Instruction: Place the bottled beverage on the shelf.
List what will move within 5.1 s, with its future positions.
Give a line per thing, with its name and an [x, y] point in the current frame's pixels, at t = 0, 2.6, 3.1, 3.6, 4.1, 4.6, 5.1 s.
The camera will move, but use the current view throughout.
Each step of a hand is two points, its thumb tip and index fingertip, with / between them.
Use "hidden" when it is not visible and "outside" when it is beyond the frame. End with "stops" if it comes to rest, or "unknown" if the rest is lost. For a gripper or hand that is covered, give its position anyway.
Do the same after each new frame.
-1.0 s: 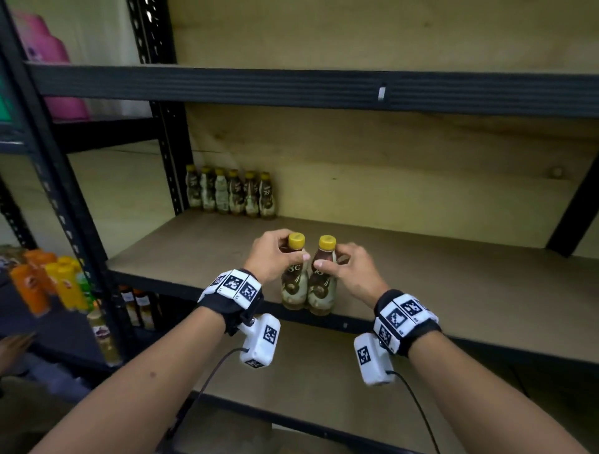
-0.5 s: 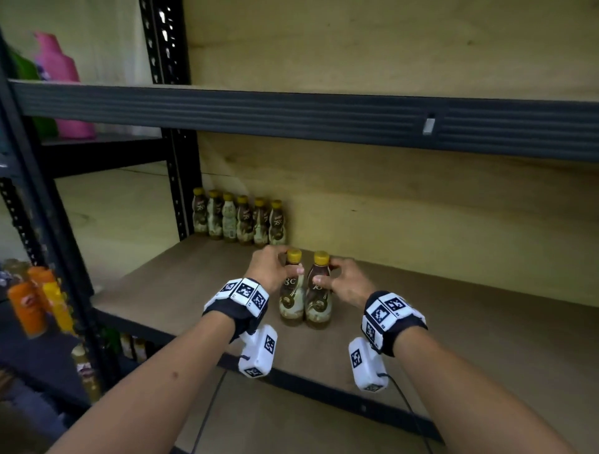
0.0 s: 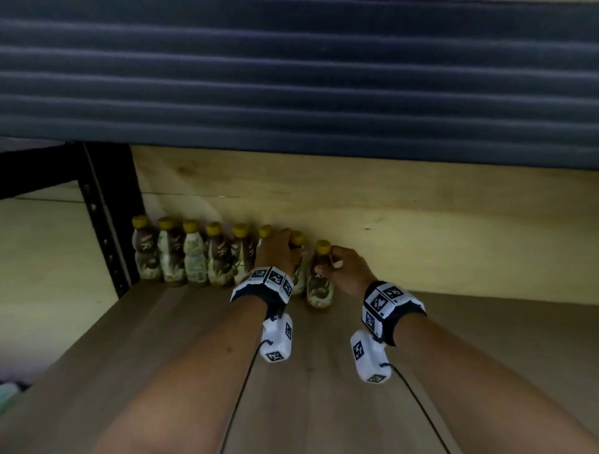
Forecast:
yellow-capped drink bottle: [320, 275] hidden hidden hidden hidden hidden [309, 251]

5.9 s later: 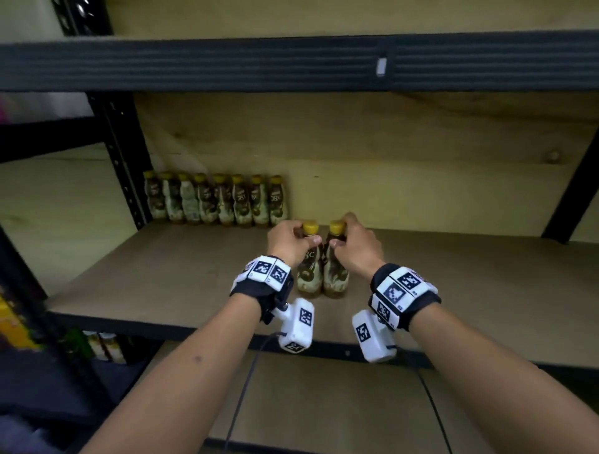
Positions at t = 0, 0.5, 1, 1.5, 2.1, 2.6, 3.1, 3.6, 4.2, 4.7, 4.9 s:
yellow-capped drink bottle: [310, 259] [301, 215] [304, 205] [295, 197] stops
yellow-capped drink bottle: [335, 259] [315, 220] [316, 204] stops
left hand: [321, 236]/[313, 228] [300, 192]/[296, 197] [298, 184]/[295, 187] [302, 232]/[301, 227] outside outside outside outside outside outside outside/[327, 443]
right hand: [332, 240]/[339, 227] [312, 203]/[321, 194] [315, 190]/[321, 184] [341, 251]/[344, 230] outside outside outside outside outside outside outside

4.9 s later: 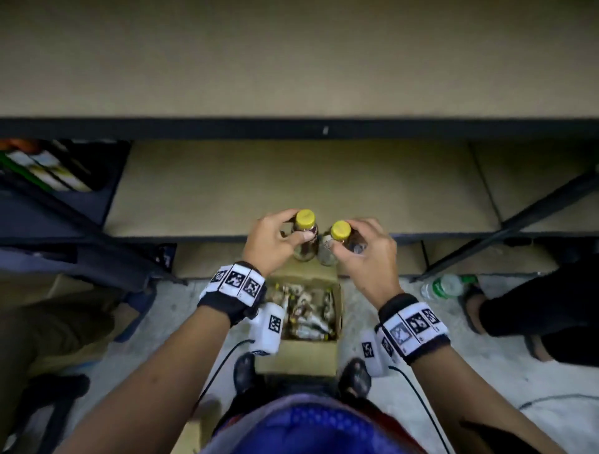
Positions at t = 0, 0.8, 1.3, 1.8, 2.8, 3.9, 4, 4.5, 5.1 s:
yellow-capped drink bottle: [304, 236] outside outside outside outside stops
yellow-capped drink bottle: [334, 243] outside outside outside outside stops
yellow-capped drink bottle: [301, 302] [301, 302] [301, 302] [301, 302] [301, 302] [301, 302] [301, 302] [304, 303] [283, 343]
yellow-capped drink bottle: [308, 330] [308, 330] [308, 330] [308, 330] [308, 330] [308, 330] [308, 330] [310, 331] [314, 353]
left hand: [314, 233]/[308, 214] outside outside outside [295, 168]/[297, 169] [285, 327]/[286, 332] [290, 320]/[288, 325] [309, 311]/[299, 304] [291, 354]/[279, 361]
right hand: [330, 241]/[338, 227] outside outside outside [338, 162]/[331, 158] [318, 325]/[318, 326] [316, 321]/[315, 318] [310, 325]/[319, 320] [307, 359]/[317, 359]

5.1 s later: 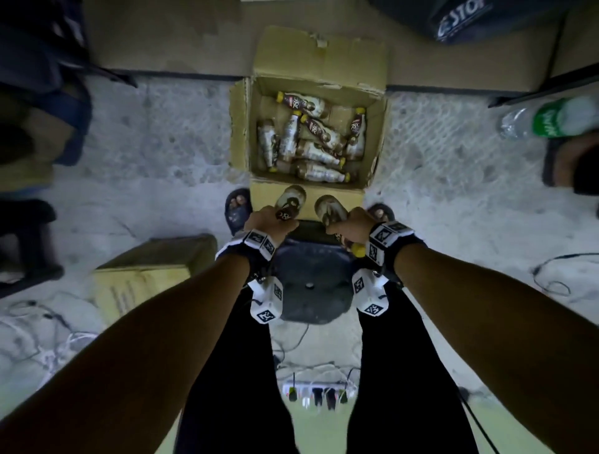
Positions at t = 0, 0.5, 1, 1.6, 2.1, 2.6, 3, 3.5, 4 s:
yellow-capped drink bottle: [289, 203] [378, 242] hidden hidden hidden hidden hidden hidden hidden
yellow-capped drink bottle: [337, 220] [430, 300] hidden hidden hidden hidden hidden hidden hidden
left hand: [301, 219]/[282, 224] [377, 275]/[351, 206] unknown
right hand: [325, 228]/[339, 226] [400, 322]/[410, 297] unknown

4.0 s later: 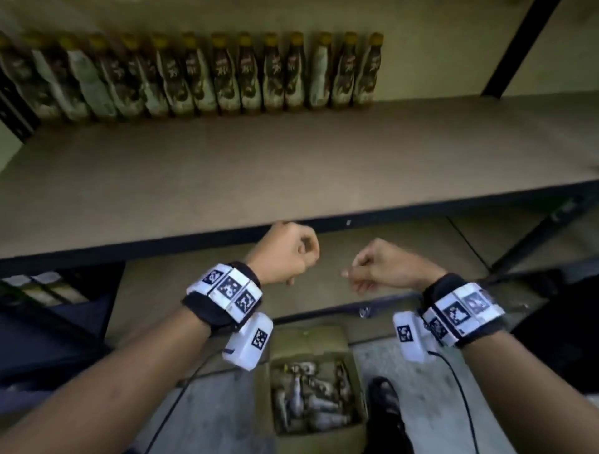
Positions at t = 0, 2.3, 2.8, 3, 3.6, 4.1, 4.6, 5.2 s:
yellow-capped drink bottle: [282, 408] hidden hidden hidden [353, 406] [382, 242] [359, 162] [360, 155]
yellow-capped drink bottle: [329, 420] [327, 425] [360, 436] [375, 441] [367, 386] [403, 237] [381, 161] [391, 160]
right hand: [342, 273]/[354, 286] [325, 420]/[333, 423] unknown

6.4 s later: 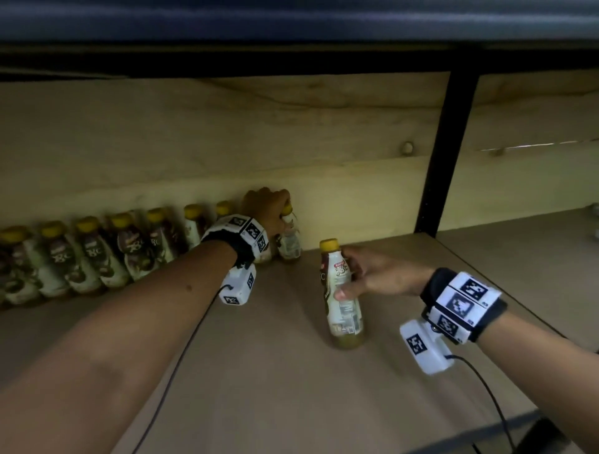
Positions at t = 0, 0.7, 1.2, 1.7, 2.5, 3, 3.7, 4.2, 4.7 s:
yellow-capped drink bottle: [287, 234] [277, 232] [274, 231] [274, 231] [274, 231] [274, 231] [274, 231] [274, 231] hidden
yellow-capped drink bottle: [341, 294] [299, 230] [298, 228] [298, 229] [296, 227] [297, 227] [286, 234] [286, 234] hidden
left hand: [288, 224]/[283, 206] [275, 220]/[282, 195] [251, 225]/[285, 197] [245, 236]/[242, 199] [246, 241]/[236, 200] [242, 226]/[232, 187] [40, 420]/[63, 378] outside outside
right hand: [335, 297]/[326, 270] [289, 235]/[297, 214] [293, 235]/[300, 210] [291, 252]/[304, 228] [289, 252]/[302, 232] [292, 250]/[302, 232] [60, 396]/[77, 383] outside outside

